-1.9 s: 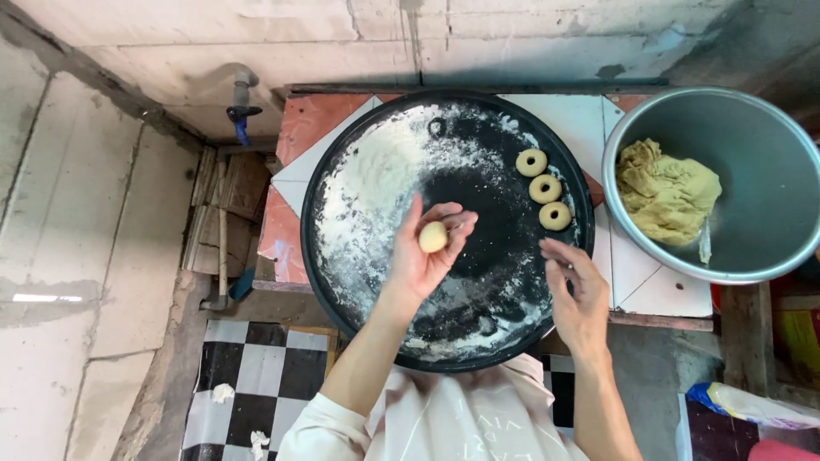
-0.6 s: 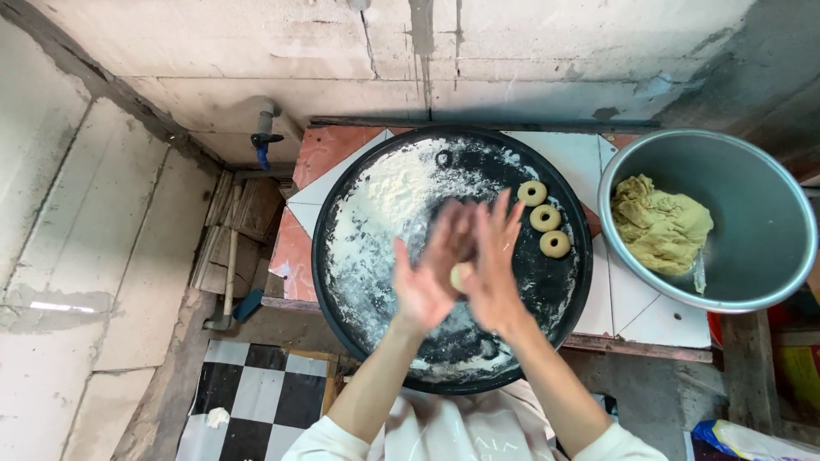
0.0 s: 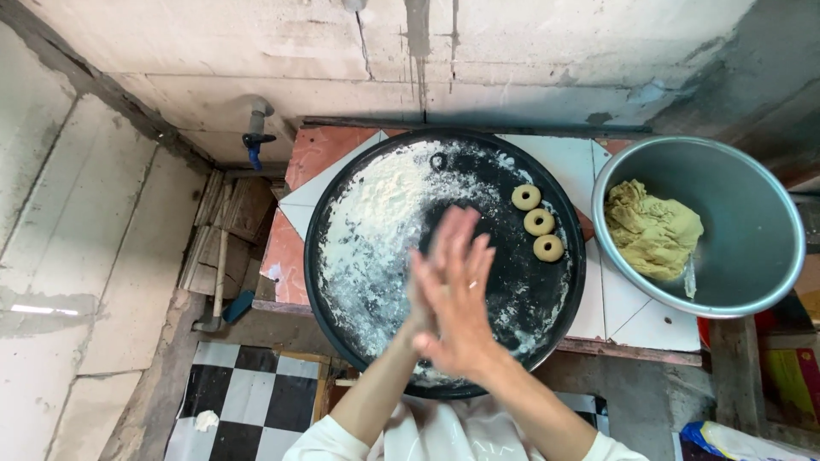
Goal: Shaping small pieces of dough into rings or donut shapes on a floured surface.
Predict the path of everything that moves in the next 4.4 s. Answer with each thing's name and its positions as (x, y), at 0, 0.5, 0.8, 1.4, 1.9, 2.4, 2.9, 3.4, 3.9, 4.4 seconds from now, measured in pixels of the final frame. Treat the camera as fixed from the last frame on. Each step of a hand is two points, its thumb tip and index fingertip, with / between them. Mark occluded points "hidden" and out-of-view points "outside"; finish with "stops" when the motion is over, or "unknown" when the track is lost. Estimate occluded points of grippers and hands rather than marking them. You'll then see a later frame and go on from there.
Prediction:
small piece of yellow dough: (452, 291) (446, 298) (442, 302) (438, 300) (435, 298) (443, 298) (451, 290) (460, 282) (436, 302) hidden
left hand: (402, 250)/(453, 205) (439, 260)/(490, 241) (414, 244)/(465, 212) (403, 251)/(467, 214) (392, 240)/(443, 205) (424, 244)/(448, 213) (418, 254)/(474, 227) (381, 252)/(450, 208) (375, 246)/(435, 193) (379, 253)/(432, 205)
right hand: (409, 341)/(413, 252) (444, 304)/(458, 231) (407, 363)/(402, 284) (449, 300)/(464, 231) (417, 311)/(426, 244) (434, 317)/(427, 241) (445, 282)/(449, 221) (447, 281)/(458, 220) (407, 321)/(430, 253) (410, 321)/(415, 262)

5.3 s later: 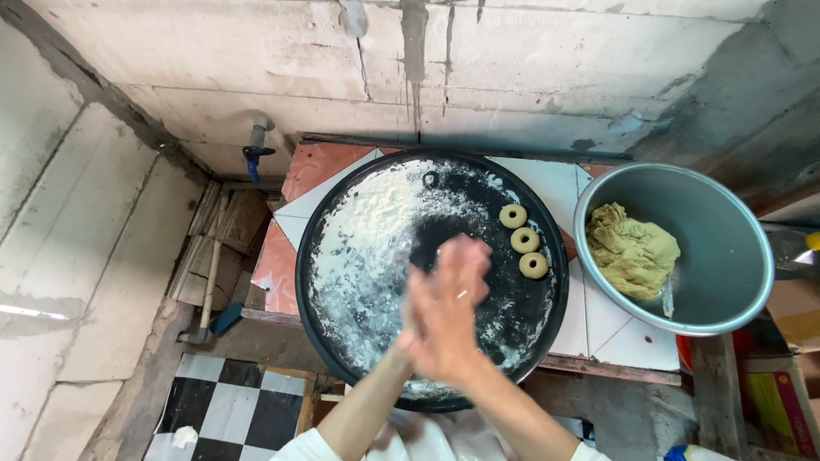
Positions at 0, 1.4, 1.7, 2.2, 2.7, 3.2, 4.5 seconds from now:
small piece of yellow dough: hidden (447, 302) (447, 302) (449, 304) (450, 306) (427, 302) (421, 319)
left hand: (407, 266)/(468, 237) (396, 259)/(463, 229) (408, 262)/(456, 234) (414, 269)/(464, 250) (452, 303)/(465, 263) (375, 274)/(422, 234) (388, 266)/(443, 222)
right hand: (410, 331)/(415, 269) (453, 286)/(463, 231) (435, 300)/(443, 246) (441, 280)/(446, 236) (457, 266)/(475, 224) (414, 319)/(410, 238) (406, 326)/(424, 265)

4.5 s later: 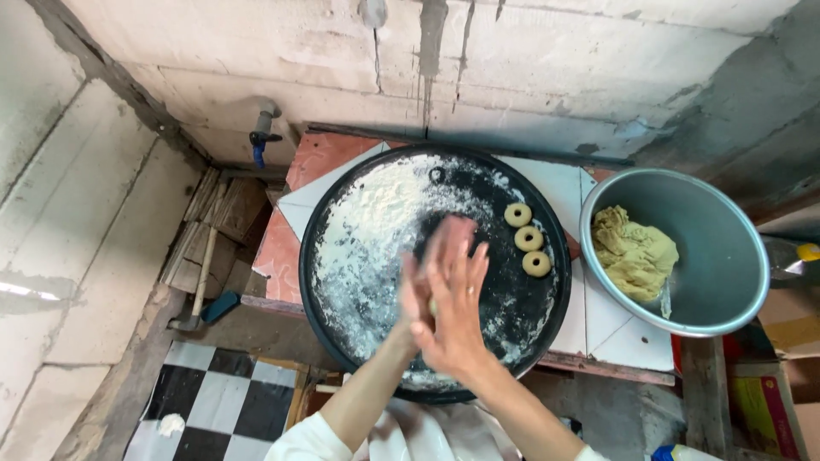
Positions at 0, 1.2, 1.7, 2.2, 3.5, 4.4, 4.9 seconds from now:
small piece of yellow dough: (434, 307) (422, 283) (457, 295) hidden hidden (437, 298) (438, 297)
round black floured tray: (436, 273) (437, 258) stops
left hand: (404, 253)/(458, 213) (415, 257)/(433, 249) (426, 252)/(452, 223) (419, 261)/(456, 230) (399, 259)/(462, 227) (384, 248)/(435, 213) (436, 272)/(440, 216)
right hand: (420, 314)/(442, 253) (547, 291)/(533, 255) (470, 271)/(477, 212) (451, 297)/(465, 224) (438, 292)/(449, 226) (434, 315)/(444, 252) (443, 334)/(440, 264)

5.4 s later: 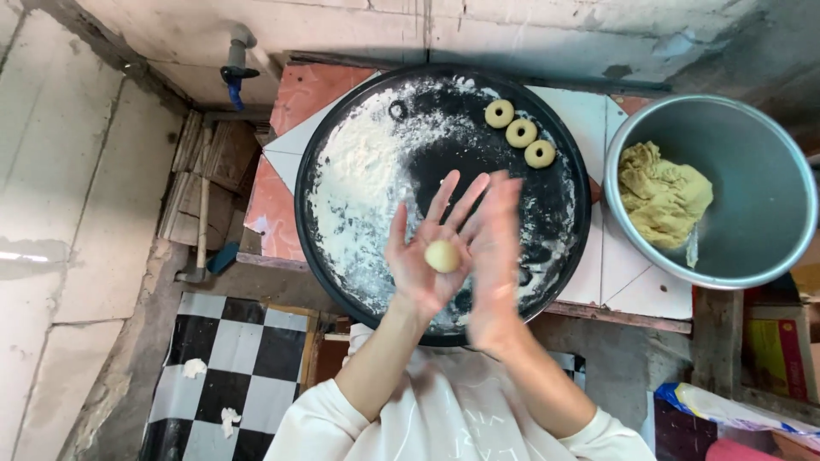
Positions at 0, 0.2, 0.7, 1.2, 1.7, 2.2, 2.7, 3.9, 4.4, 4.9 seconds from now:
small piece of yellow dough: (442, 256) (429, 256) (442, 264) (447, 268) (444, 271) (437, 269) (436, 253) (442, 274) (434, 250) (437, 254)
left hand: (400, 205)/(452, 170) (392, 207)/(444, 176) (404, 211)/(459, 186) (391, 214)/(446, 175) (408, 222)/(461, 184) (406, 228)/(459, 186) (379, 196)/(452, 164) (402, 220)/(466, 197) (380, 200)/(447, 168) (391, 202)/(453, 181)
right hand: (500, 221)/(488, 195) (543, 248)/(522, 188) (503, 228)/(469, 188) (488, 213)/(464, 180) (472, 214)/(461, 176) (456, 212)/(454, 167) (428, 269)/(432, 222) (443, 210)/(449, 177) (433, 271)/(438, 232) (434, 262)/(432, 245)

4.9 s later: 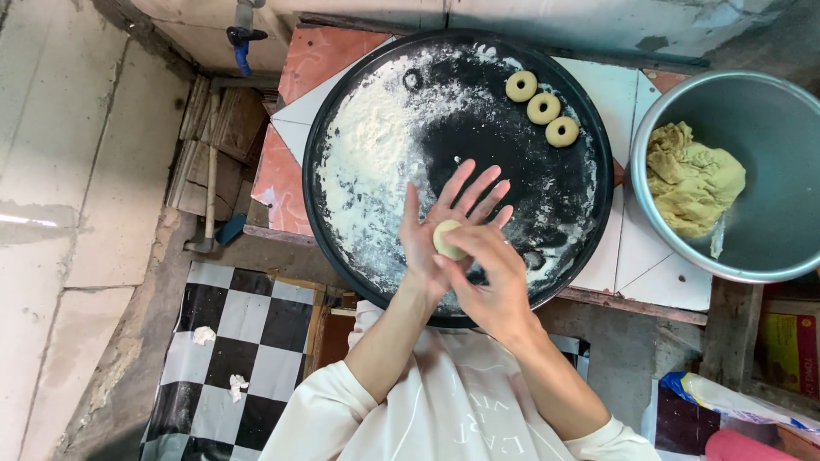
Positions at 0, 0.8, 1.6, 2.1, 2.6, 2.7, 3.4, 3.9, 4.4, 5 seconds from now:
small piece of yellow dough: (450, 239) (451, 241) (453, 238) (419, 240) (431, 273) (424, 278) (453, 234) (433, 226) (450, 227) (443, 251)
left hand: (403, 183)/(470, 163) (417, 189)/(480, 167) (437, 189)/(477, 173) (373, 189)/(430, 165) (392, 211)/(465, 188) (388, 210)/(462, 187) (403, 176)/(461, 161) (439, 228)/(449, 190) (442, 232)/(444, 202) (470, 278)/(470, 221)
right hand: (446, 248)/(445, 231) (515, 167)/(535, 130) (548, 170)/(581, 138) (422, 185)/(442, 149) (438, 217)/(445, 176) (445, 220)/(450, 182) (444, 243)/(460, 228) (465, 235)/(468, 214) (457, 238)/(478, 208) (452, 242)/(472, 210)

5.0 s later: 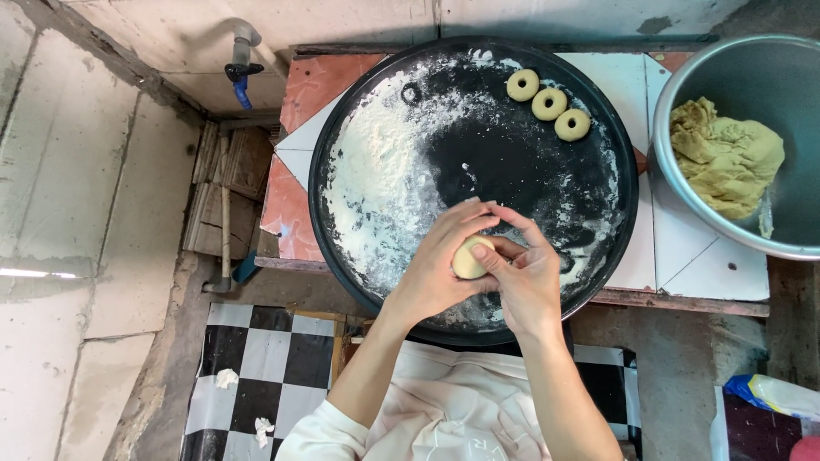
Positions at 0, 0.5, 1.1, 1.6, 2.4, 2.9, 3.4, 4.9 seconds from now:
small piece of yellow dough: (471, 257) (468, 264) (456, 267) (450, 265) (406, 227) (446, 239) (445, 253) (420, 245)
left hand: (505, 284)/(497, 221) (504, 279)/(497, 243) (495, 265)/(477, 243) (492, 260)/(469, 241) (403, 214)/(419, 206) (465, 269)/(458, 211) (474, 283)/(454, 220) (386, 214)/(413, 192)
right hand: (479, 247)/(496, 212) (457, 268)/(469, 217) (445, 272)/(456, 221) (435, 269)/(447, 222) (480, 233)/(467, 212) (442, 245)/(458, 204) (435, 256)/(448, 211) (428, 222)/(429, 232)

